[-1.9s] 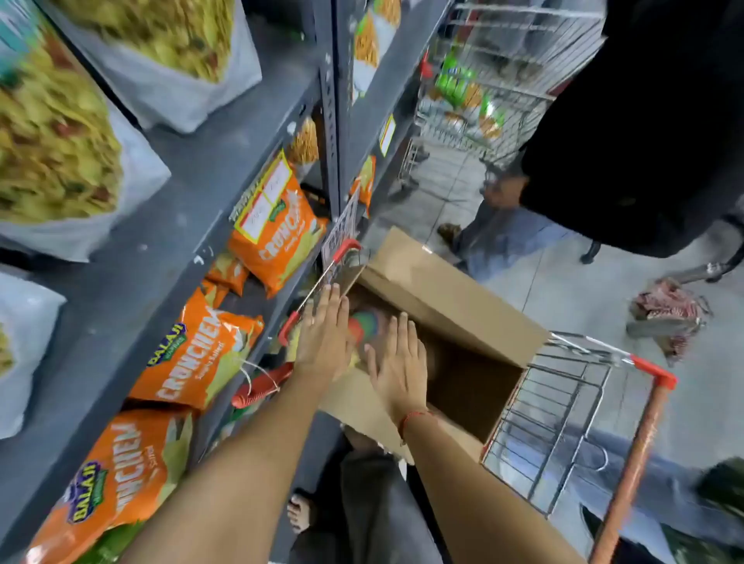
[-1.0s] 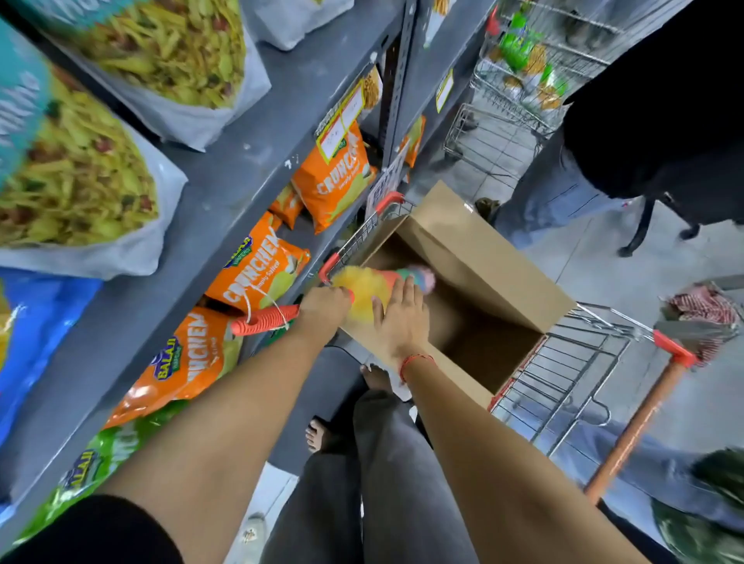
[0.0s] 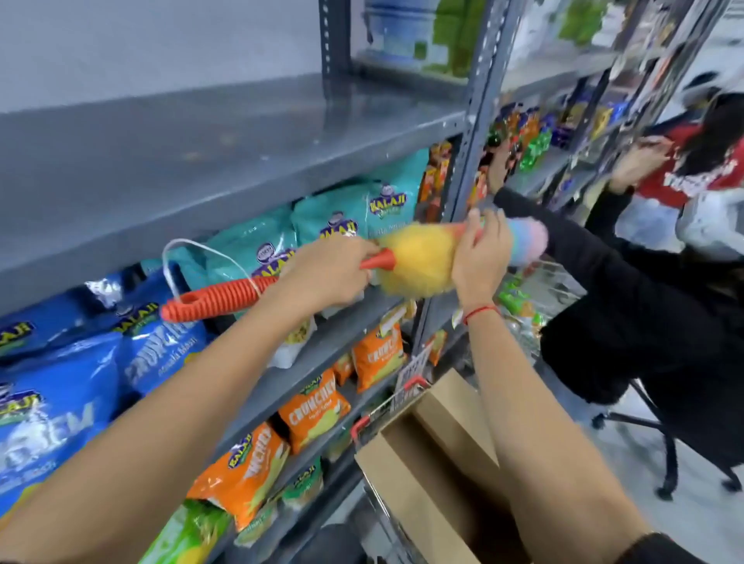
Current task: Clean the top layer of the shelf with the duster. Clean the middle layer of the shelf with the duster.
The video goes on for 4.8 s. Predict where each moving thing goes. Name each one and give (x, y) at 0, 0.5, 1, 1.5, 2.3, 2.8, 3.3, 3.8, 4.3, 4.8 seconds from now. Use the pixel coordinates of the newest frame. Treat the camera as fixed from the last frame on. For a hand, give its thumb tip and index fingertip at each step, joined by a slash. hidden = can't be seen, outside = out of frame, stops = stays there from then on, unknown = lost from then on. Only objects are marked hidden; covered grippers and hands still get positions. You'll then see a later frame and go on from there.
rainbow duster with red handle: (405, 259) (296, 110) (276, 137) (284, 112) (121, 120) (150, 160) outside outside outside hidden
left hand: (360, 272)/(381, 264) (242, 141)/(266, 107) (234, 134)/(253, 135) (244, 106)/(226, 112) (90, 146)/(92, 167) (106, 162)/(91, 178) outside outside outside unknown
right hand: (475, 216)/(483, 214) (398, 54)/(415, 42) (348, 77)/(363, 80) (342, 89)/(347, 89) (280, 138)/(285, 144) (288, 140)/(284, 152) (287, 138)/(287, 157) (286, 141)/(284, 161) (84, 129)/(102, 172) outside

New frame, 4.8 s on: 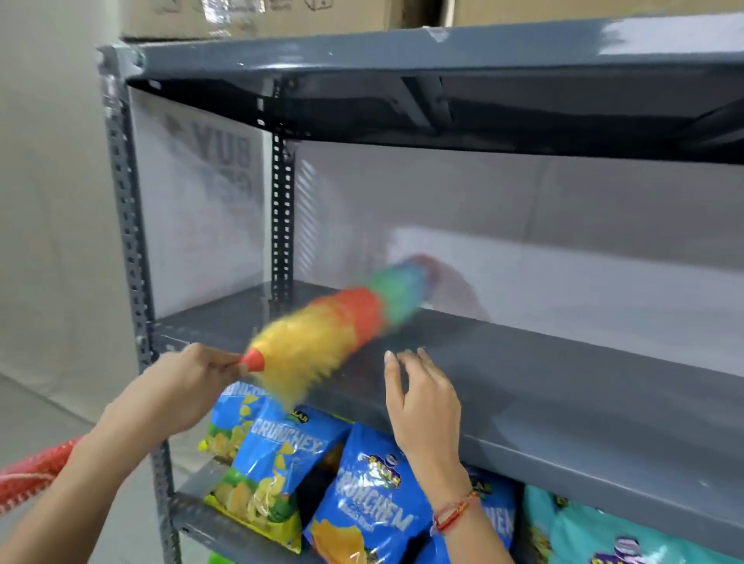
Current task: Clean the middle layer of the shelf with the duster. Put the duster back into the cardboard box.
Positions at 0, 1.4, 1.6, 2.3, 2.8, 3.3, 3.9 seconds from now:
rainbow duster with red handle: (279, 352) (200, 341) (176, 339) (162, 343) (172, 333) (188, 350) (371, 405)
left hand: (246, 362)/(264, 365) (179, 349)/(174, 351) (154, 345)/(148, 348) (130, 349)/(114, 360) (141, 354)/(137, 356) (164, 361)/(158, 364) (355, 408)/(370, 404)
right hand: (391, 359)/(393, 366) (267, 354)/(292, 361) (263, 361)/(295, 366) (269, 359)/(296, 364) (270, 360)/(297, 370) (269, 362)/(299, 372) (376, 341)/(394, 334)

